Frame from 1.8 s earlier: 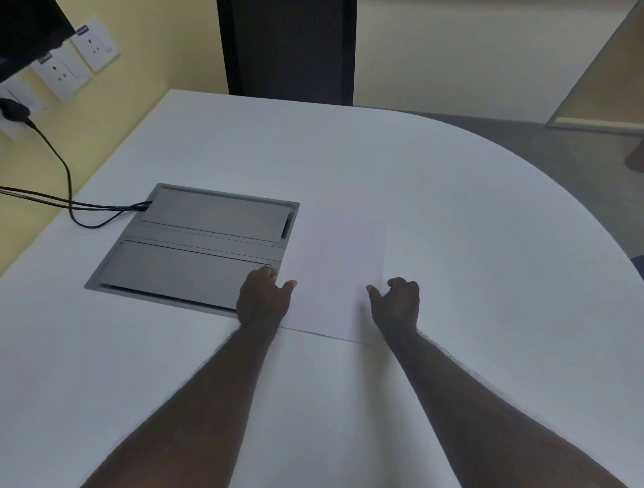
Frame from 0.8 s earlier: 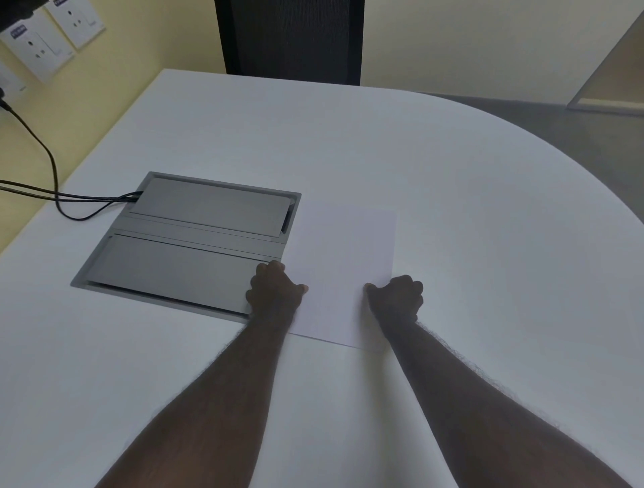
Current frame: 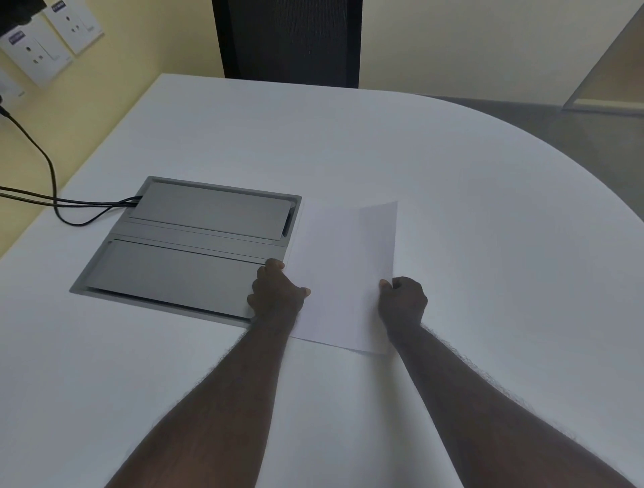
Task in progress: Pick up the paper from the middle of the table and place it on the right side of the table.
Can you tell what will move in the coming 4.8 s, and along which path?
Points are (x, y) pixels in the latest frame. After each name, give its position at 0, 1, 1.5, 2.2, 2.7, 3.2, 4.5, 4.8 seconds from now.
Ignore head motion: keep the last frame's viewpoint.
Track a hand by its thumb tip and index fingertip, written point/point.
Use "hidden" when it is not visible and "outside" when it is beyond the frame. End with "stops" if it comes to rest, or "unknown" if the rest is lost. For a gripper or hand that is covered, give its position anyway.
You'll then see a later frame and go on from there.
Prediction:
white sheet of paper: (342, 274) (343, 252) (346, 250) hidden hidden hidden outside outside
left hand: (306, 288)/(281, 267) (248, 263)/(253, 262) (168, 281)/(185, 278) unknown
right hand: (387, 283)/(391, 296) (422, 271)/(429, 300) (493, 294)/(495, 355) unknown

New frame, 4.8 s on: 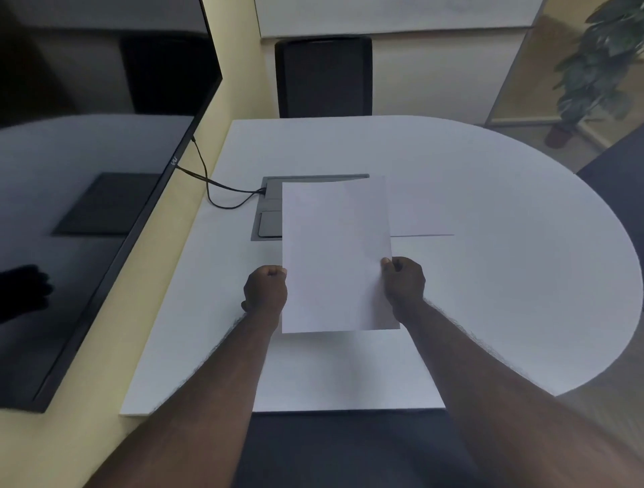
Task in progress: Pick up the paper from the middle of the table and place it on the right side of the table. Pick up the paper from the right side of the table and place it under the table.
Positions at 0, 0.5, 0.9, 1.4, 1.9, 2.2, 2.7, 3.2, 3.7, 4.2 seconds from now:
white sheet of paper: (337, 254) (332, 295) (330, 314) (331, 315) (318, 278) stops
left hand: (282, 272)/(287, 274) (286, 303)/(289, 304) (287, 317)/(285, 317) (288, 321)/(280, 318) (287, 288)/(276, 287) (297, 251)/(286, 249) (382, 207)/(366, 200) (539, 217)/(509, 195) (564, 206)/(532, 171) (480, 183)/(451, 161)
right hand: (387, 263)/(390, 276) (374, 297)/(374, 307) (368, 314)/(370, 319) (365, 317)/(376, 317) (381, 282)/(394, 282) (411, 256)/(424, 253) (531, 209)/(554, 191) outside outside (570, 183)/(588, 158)

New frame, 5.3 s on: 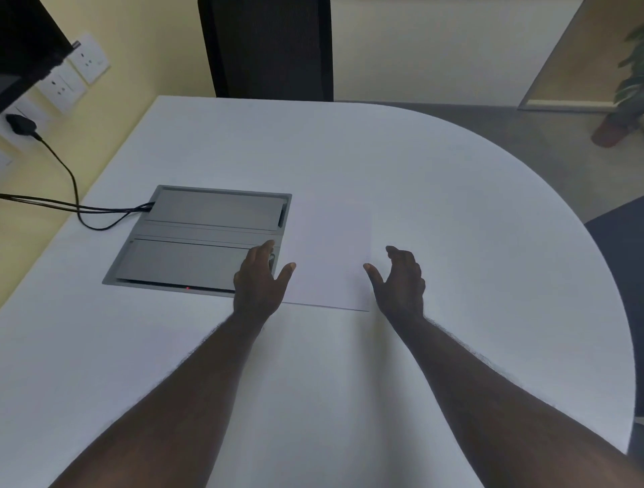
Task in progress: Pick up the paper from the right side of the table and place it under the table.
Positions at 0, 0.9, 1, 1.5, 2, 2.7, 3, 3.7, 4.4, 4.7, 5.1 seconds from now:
white sheet of paper: (326, 252) (326, 252) (326, 252) (327, 252) (327, 251) (328, 234) (331, 227) (381, 229) outside outside outside
left hand: (291, 263)/(271, 244) (300, 263)/(277, 252) (299, 264)/(278, 252) (301, 264)/(281, 253) (281, 253)/(281, 252) (278, 248)/(281, 249) (275, 242)/(279, 244) (286, 238)/(297, 247) (606, 290)/(606, 301) outside outside
right hand: (370, 264)/(389, 249) (353, 267)/(375, 266) (352, 266)/(373, 266) (352, 267)/(370, 267) (357, 262)/(370, 262) (373, 243)/(371, 253) (388, 237)/(387, 247) (492, 249)/(487, 283) outside outside unknown

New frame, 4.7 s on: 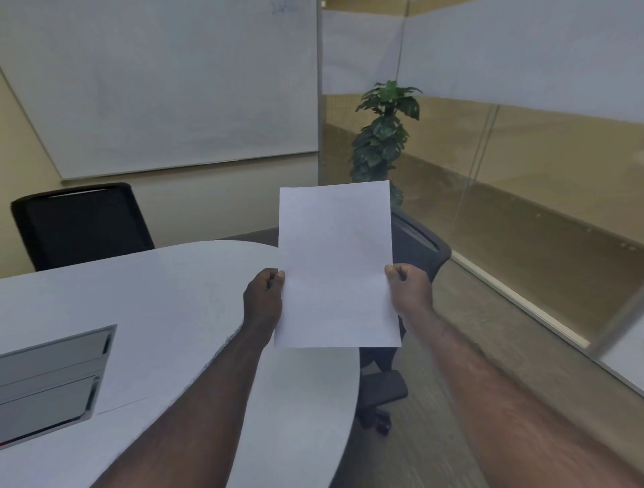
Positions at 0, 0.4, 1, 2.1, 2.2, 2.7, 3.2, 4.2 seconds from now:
white sheet of paper: (336, 265) (405, 255) (471, 222) (487, 182) (482, 181) (441, 162) (397, 159) (337, 179)
left hand: (284, 272)/(291, 280) (356, 258)/(360, 267) (427, 219)/(431, 228) (457, 180)/(462, 187) (454, 179)/(457, 186) (418, 163)/(421, 168) (379, 164)/(382, 167) (332, 193)/(333, 197)
right hand: (394, 264)/(387, 279) (463, 261)/(455, 273) (522, 231)/(515, 241) (520, 186)/(513, 191) (514, 182)/(508, 188) (466, 164)/(464, 172) (415, 158)/(414, 164) (339, 173)/(341, 180)

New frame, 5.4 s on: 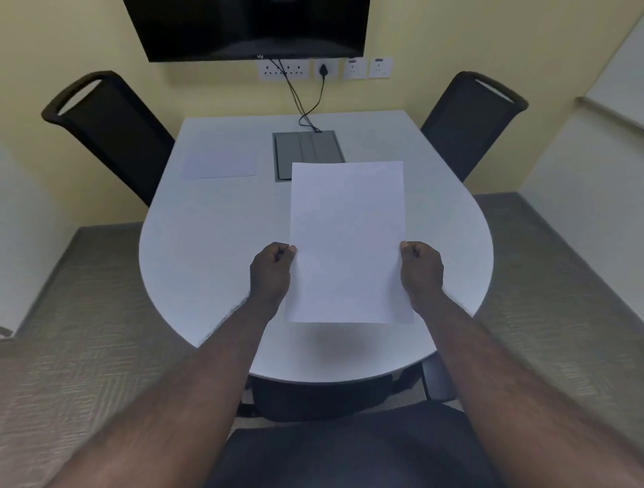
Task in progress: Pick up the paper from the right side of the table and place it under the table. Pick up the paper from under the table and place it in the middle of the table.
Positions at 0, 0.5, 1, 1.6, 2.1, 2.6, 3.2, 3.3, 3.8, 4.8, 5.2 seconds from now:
white sheet of paper: (348, 240) (334, 263) (328, 287) (328, 302) stops
left hand: (291, 248)/(295, 258) (288, 271)/(291, 279) (287, 292)/(290, 299) (291, 303)/(289, 309) (291, 307)/(288, 311) (297, 291)/(290, 296) (308, 268)/(286, 249) (309, 269)/(286, 246) (345, 268)/(319, 233) (623, 230)/(589, 198) outside/(631, 182)
right hand: (405, 247)/(402, 262) (381, 261)/(380, 274) (369, 282)/(366, 291) (367, 295)/(365, 301) (366, 299)/(368, 301) (364, 275)/(371, 274) (388, 243)/(398, 227) (394, 240)/(405, 221) (450, 251)/(470, 225) outside outside

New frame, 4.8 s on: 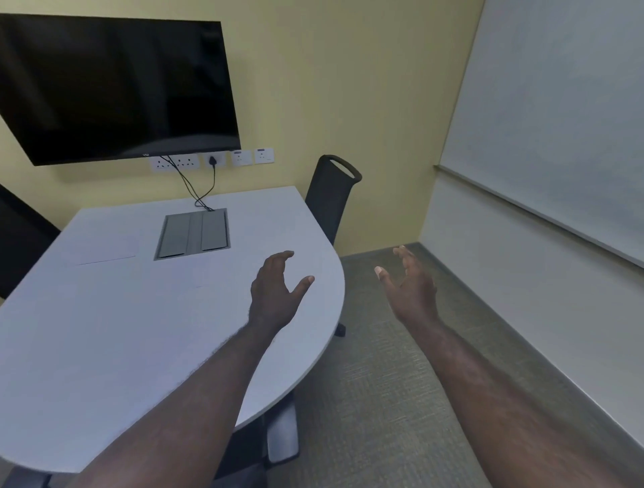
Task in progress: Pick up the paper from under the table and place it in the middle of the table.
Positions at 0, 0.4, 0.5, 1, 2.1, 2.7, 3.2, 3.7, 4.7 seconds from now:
left hand: (312, 273)/(294, 252) (367, 254)/(350, 235) (370, 246)/(353, 229) (354, 217)/(340, 205) (307, 191)/(293, 186) (252, 200)/(235, 199) (224, 217)/(205, 218) (208, 239)/(192, 245) (201, 274)/(188, 288)
right hand: (381, 268)/(399, 248) (422, 258)/(437, 241) (424, 251)/(439, 235) (397, 219)/(406, 207) (331, 176)/(330, 168) (272, 183)/(268, 176) (239, 198)/(235, 192) (213, 218)/(208, 214) (201, 259)/(199, 253)

